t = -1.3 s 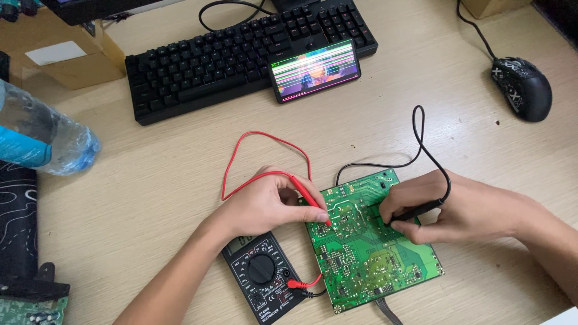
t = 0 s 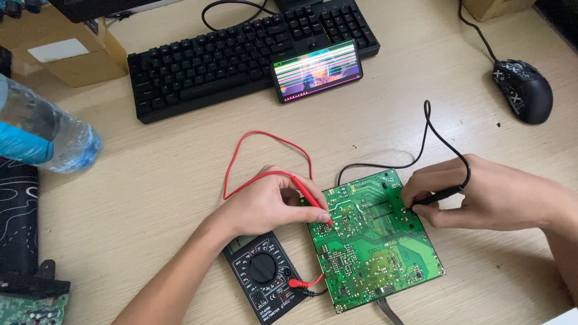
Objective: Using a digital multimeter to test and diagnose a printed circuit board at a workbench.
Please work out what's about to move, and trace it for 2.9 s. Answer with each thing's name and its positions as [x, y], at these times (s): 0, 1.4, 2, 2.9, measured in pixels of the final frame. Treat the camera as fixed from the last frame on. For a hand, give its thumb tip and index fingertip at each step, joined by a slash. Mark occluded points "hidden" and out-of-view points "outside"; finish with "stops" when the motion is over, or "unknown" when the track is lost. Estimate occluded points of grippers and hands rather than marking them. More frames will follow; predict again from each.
right hand: [417, 212]/[411, 214] [423, 216]/[418, 219] [421, 217]/[416, 220] [423, 221]/[424, 223]

